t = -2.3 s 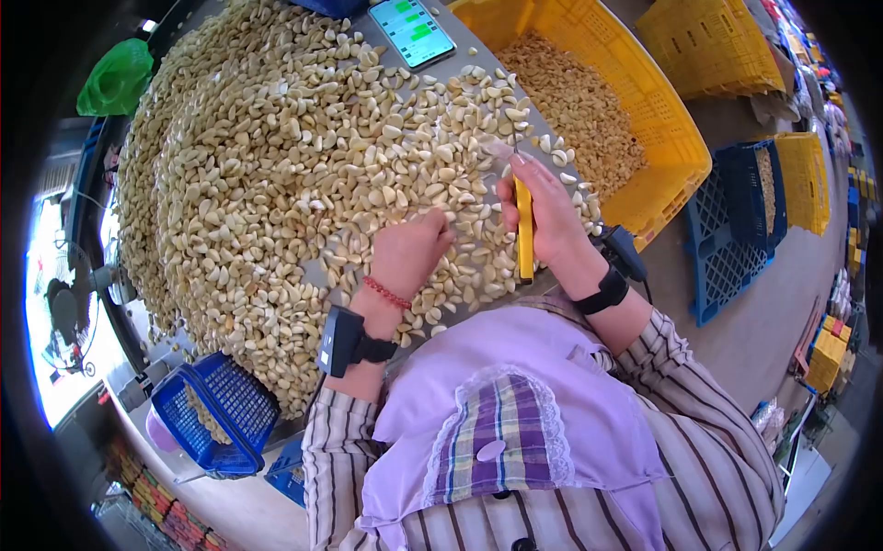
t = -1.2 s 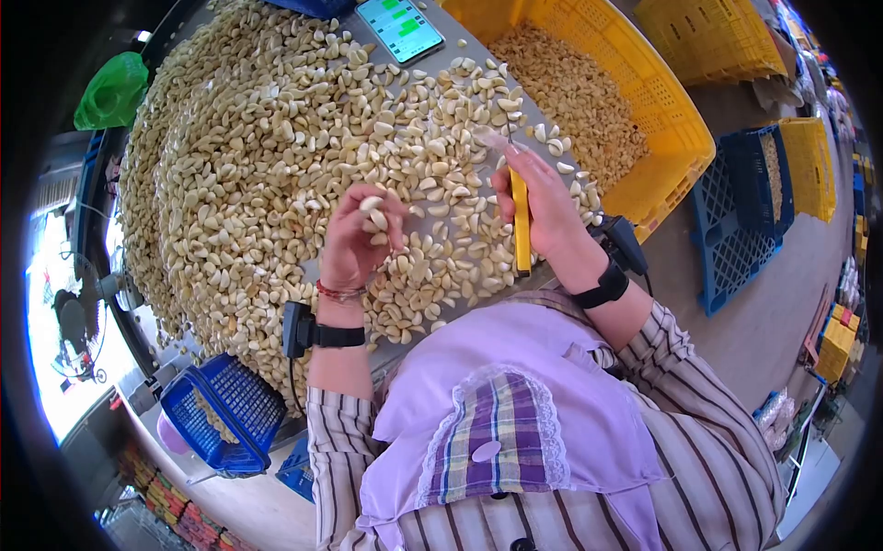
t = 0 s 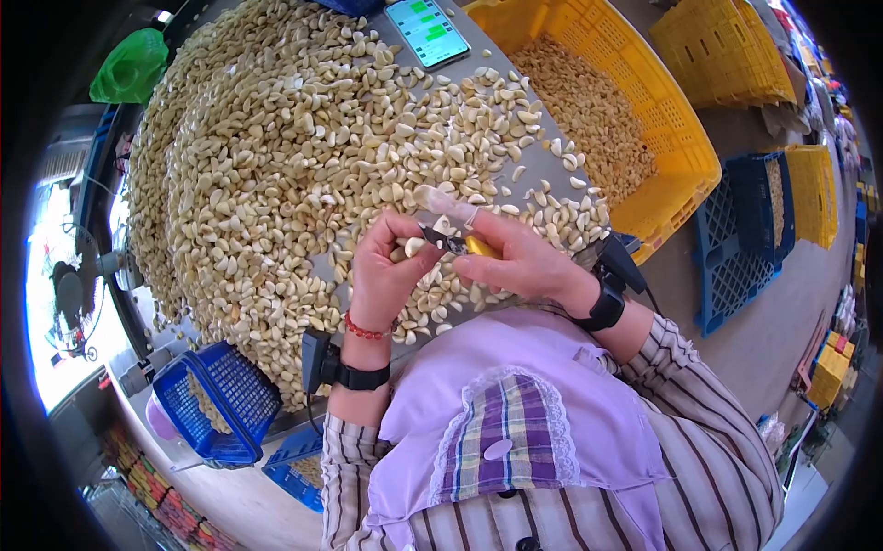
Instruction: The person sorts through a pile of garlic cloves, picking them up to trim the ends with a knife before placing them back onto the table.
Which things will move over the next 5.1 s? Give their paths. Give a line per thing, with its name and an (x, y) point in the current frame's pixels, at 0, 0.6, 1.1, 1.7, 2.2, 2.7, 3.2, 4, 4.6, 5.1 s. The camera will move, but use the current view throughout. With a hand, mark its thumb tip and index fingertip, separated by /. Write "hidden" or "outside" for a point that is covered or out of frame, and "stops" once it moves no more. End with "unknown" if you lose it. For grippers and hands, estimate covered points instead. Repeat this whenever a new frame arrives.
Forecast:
yellow utility knife: (480, 248) (492, 227) (499, 258) (538, 134) (378, 123) (486, 176) (509, 186) (443, 239) (444, 246) (446, 249)
handful of garlic cloves: (415, 247) (214, 345) hidden hidden hidden hidden hidden hidden hidden hidden
left hand: (439, 247)/(422, 233) (205, 368)/(198, 347) (285, 314)/(270, 301) (400, 198)/(394, 188) (346, 145)/(332, 130) (322, 250)/(306, 231) (369, 215)/(372, 195) (396, 239)/(386, 223) (392, 244)/(356, 197) (393, 246)/(386, 188)
right hand: (458, 264)/(440, 200) (467, 226)/(459, 193) (480, 281)/(456, 274) (510, 136)/(515, 87) (362, 139)/(367, 111) (441, 139)/(441, 145) (501, 133)/(470, 146) (415, 255)/(398, 199) (417, 265)/(399, 206) (415, 257)/(397, 224)

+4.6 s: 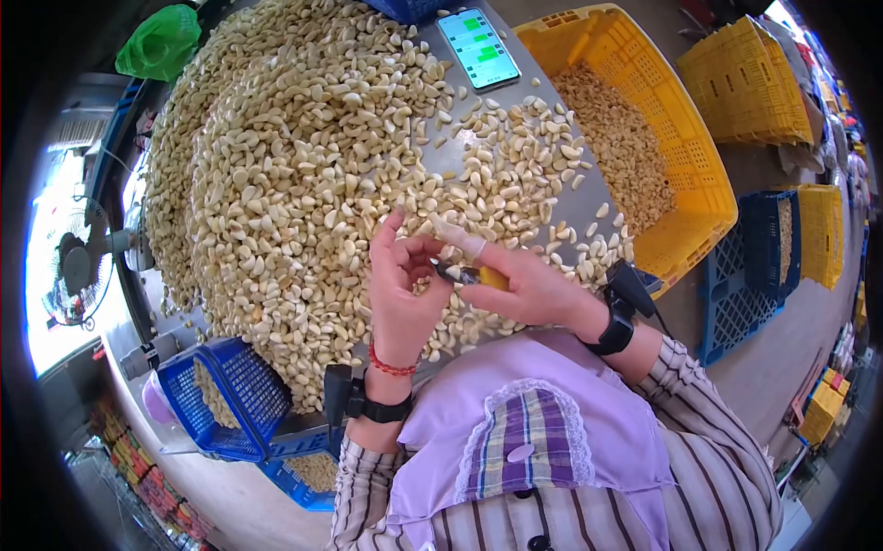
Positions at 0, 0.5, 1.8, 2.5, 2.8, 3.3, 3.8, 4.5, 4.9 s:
yellow utility knife: (494, 278) (494, 280) (538, 247) (499, 276) (521, 276) (548, 255) (535, 271) (525, 278) (531, 269)
handful of garlic cloves: hidden hidden hidden (454, 256) (394, 280) (326, 230) (377, 235) (367, 225) (401, 225)
left hand: (442, 270)/(408, 218) (446, 274)/(437, 212) (349, 168)/(353, 162) (453, 260)/(444, 255) (377, 272)/(390, 253) (321, 207)/(341, 203) (399, 227)/(396, 219) (389, 206)/(387, 205) (412, 220)/(400, 219)
right hand: (468, 294)/(453, 233) (466, 286)/(446, 250) (529, 205)/(506, 201) (476, 285)/(461, 228) (491, 260)/(471, 232) (534, 219)/(513, 199) (513, 232)/(499, 200) (498, 246)/(480, 220) (511, 230)/(492, 209)

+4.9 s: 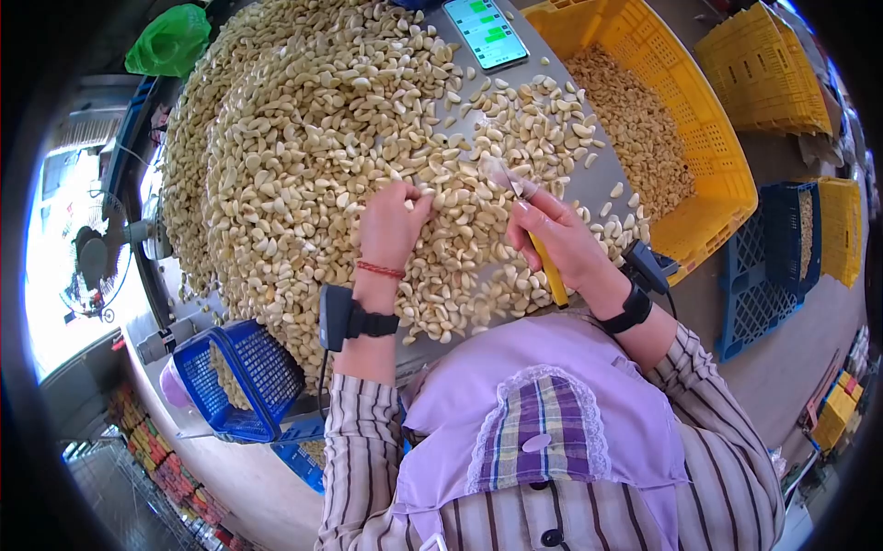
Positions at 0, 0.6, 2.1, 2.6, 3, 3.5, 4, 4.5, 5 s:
yellow utility knife: (539, 245) (545, 235) hidden (545, 238) (555, 235) (543, 239) (534, 247) (527, 255) (528, 254)
handful of garlic cloves: (411, 204) (395, 246) hidden (386, 264) (391, 227) (410, 336) (315, 267) (324, 291) (347, 223)
left hand: (421, 199)/(410, 199) (408, 239)/(418, 228) (436, 281)/(421, 274) (414, 255)/(411, 248) (392, 217)/(396, 201) (430, 336)/(429, 322) (324, 250)/(319, 240) (308, 282)/(321, 259) (356, 219)/(349, 209)

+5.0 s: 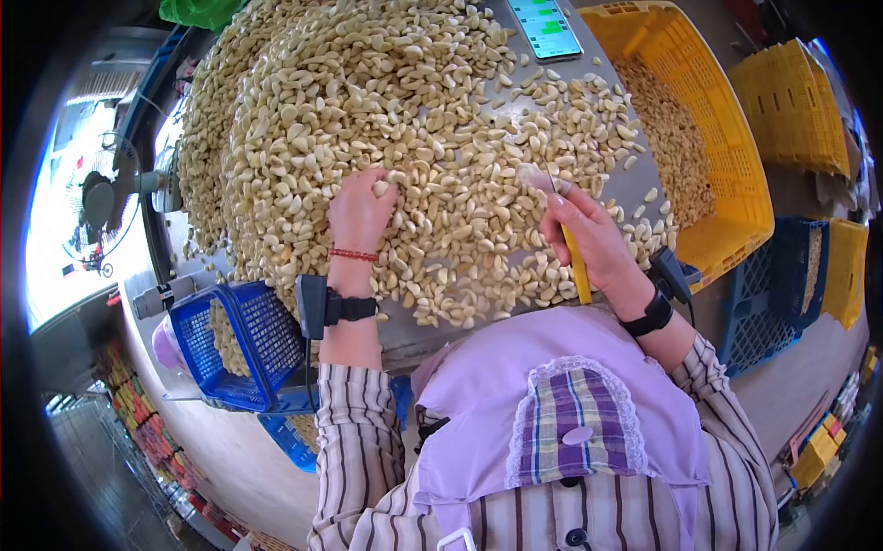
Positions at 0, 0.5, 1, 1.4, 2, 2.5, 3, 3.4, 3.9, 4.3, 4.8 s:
yellow utility knife: (571, 241) (543, 238) (537, 258) (533, 258) (561, 250) (565, 231) (565, 237) (562, 244) (560, 248) (561, 244) (570, 243)
handful of garlic cloves: (381, 189) (435, 233) (448, 256) (454, 252) (260, 321) hidden hidden hidden hidden hidden hidden
handful of garlic cloves: hidden hidden hidden hidden hidden hidden hidden hidden hidden (409, 261) (450, 185)
left hand: (391, 186)/(385, 175) (446, 230)/(446, 222) (484, 255)/(474, 239) (483, 244)/(474, 238) (234, 327)/(231, 314) (319, 260)/(294, 243) (349, 229)/(355, 226) (395, 244)/(388, 239) (411, 253)/(391, 241) (410, 253)/(415, 259) (450, 185)/(447, 186)
right hand: (553, 198)/(533, 193) (516, 242)/(505, 194) (511, 274)/(492, 214) (510, 272)/(490, 222) (535, 214)/(515, 204) (547, 188)/(526, 177) (546, 193)/(525, 185) (541, 201)/(522, 191) (534, 218)/(522, 197) (539, 210)/(524, 201) (550, 203)/(533, 201)

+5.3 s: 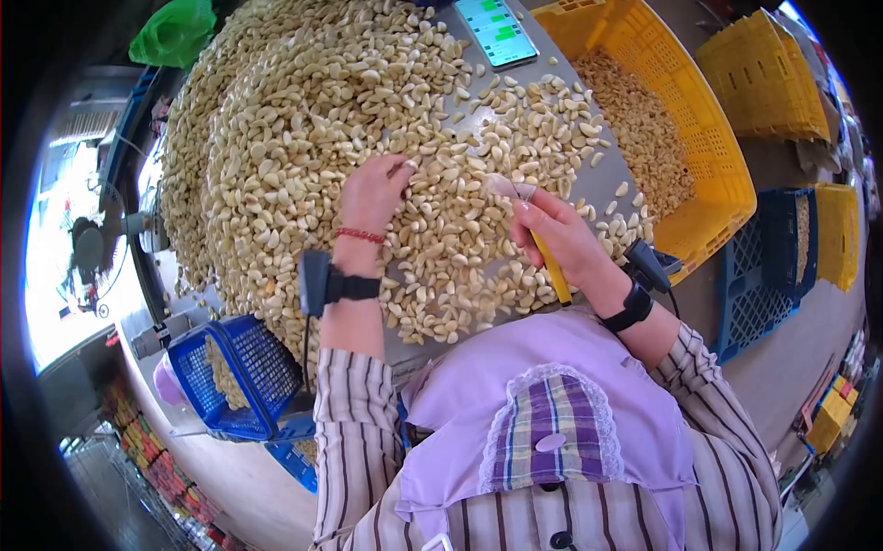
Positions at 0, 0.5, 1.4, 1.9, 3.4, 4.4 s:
yellow utility knife: (544, 248) (510, 243) (599, 225) (598, 222) (613, 179) (669, 155)
handful of garlic cloves: (410, 167) (457, 219) (430, 171) (414, 145) hidden hidden
left hand: (403, 169)/(400, 158) (454, 231)/(457, 210) (411, 119)/(424, 112) (408, 113)/(424, 100) (501, 304)/(510, 293) (518, 228)/(514, 215)
right hand: (518, 206)/(500, 196) (485, 251)/(481, 196) (597, 175)/(579, 163) (598, 176)/(578, 164) (598, 185)/(605, 146) (649, 140)/(647, 126)

